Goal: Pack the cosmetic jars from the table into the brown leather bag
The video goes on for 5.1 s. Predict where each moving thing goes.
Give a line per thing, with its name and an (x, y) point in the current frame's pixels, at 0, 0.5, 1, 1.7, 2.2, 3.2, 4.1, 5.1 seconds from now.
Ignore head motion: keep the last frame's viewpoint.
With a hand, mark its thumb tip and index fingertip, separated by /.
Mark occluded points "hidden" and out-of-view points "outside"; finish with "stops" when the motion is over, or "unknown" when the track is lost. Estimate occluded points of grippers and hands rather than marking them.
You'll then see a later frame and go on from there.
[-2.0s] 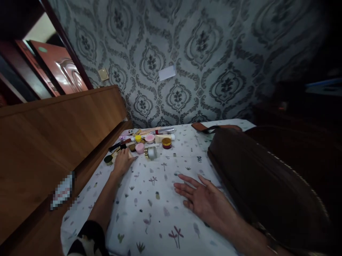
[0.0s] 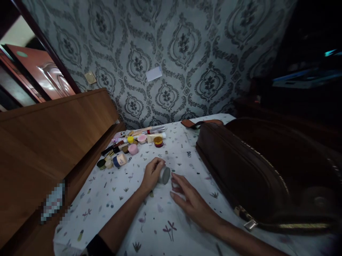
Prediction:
frosted jar with gold lid: (164, 175) (163, 171) (169, 172) (173, 174) (166, 174) (149, 155) (173, 178) (182, 181)
left hand: (163, 160)/(165, 165) (157, 158)/(161, 159) (171, 171)/(170, 161) (183, 186)/(172, 162) (169, 168)/(162, 158) (157, 154)/(149, 156) (167, 162)/(169, 157) (192, 195)/(180, 168)
right hand: (170, 191)/(168, 174) (163, 186)/(167, 164) (169, 181)/(170, 162) (178, 160)/(171, 173) (172, 169)/(168, 177) unknown

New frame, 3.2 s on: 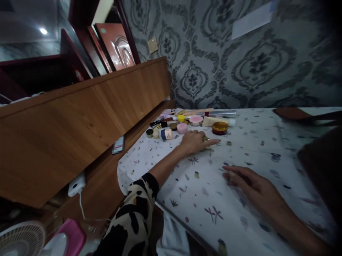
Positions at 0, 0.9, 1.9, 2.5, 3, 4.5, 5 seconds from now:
frosted jar with gold lid: (206, 139) (238, 175) (262, 183) (256, 178) (262, 180) (262, 182) (277, 199)
left hand: (220, 140)/(205, 140) (238, 153)/(243, 149) (276, 205)/(261, 167) (261, 174)/(252, 171) (277, 199)/(258, 169) (267, 197)/(261, 167) (293, 217)/(305, 211)

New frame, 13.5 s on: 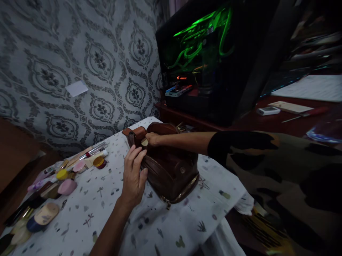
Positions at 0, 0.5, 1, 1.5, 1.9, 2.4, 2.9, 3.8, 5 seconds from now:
left hand: (146, 168)/(146, 151) (146, 167)/(146, 151) (147, 167)/(147, 149) (116, 175)/(115, 165) (103, 178)/(102, 171) (96, 169)/(91, 163) (105, 163)/(103, 157) (82, 173)/(74, 171) (57, 205)/(49, 213)

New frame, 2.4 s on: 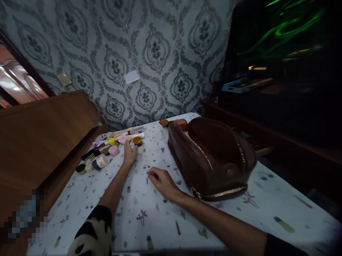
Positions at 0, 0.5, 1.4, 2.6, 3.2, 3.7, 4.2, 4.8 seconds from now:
peach jar with navy lid: (100, 162) (100, 162) (100, 162) hidden (110, 178) (134, 172) (133, 171) (133, 182)
left hand: (136, 145)/(132, 139) (142, 143)/(141, 137) (125, 145)/(120, 141) (109, 159)/(104, 162) (114, 169)/(113, 174) (135, 157)/(138, 156) (135, 155)/(136, 161) (138, 189)/(136, 177)

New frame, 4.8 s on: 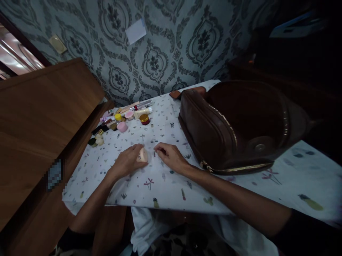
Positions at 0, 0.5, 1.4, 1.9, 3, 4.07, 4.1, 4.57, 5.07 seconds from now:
peach jar with navy lid: (141, 155) (157, 141) (161, 148) (161, 145) (163, 145) (164, 147) (163, 148) (155, 151) (161, 145)
left hand: (146, 161)/(143, 151) (159, 142)/(154, 131) (165, 152)/(157, 142) (151, 137)/(159, 149) (165, 155)/(156, 135) (164, 156)/(160, 139) (164, 157)/(160, 139) (150, 145)/(154, 142) unknown
right hand: (157, 151)/(154, 151) (165, 134)/(161, 139) (166, 135)/(164, 145) (164, 139)/(162, 135) (167, 134)/(165, 140) (167, 135)/(164, 143) (166, 135)/(164, 143) (153, 159)/(151, 142) (157, 156)/(158, 130)

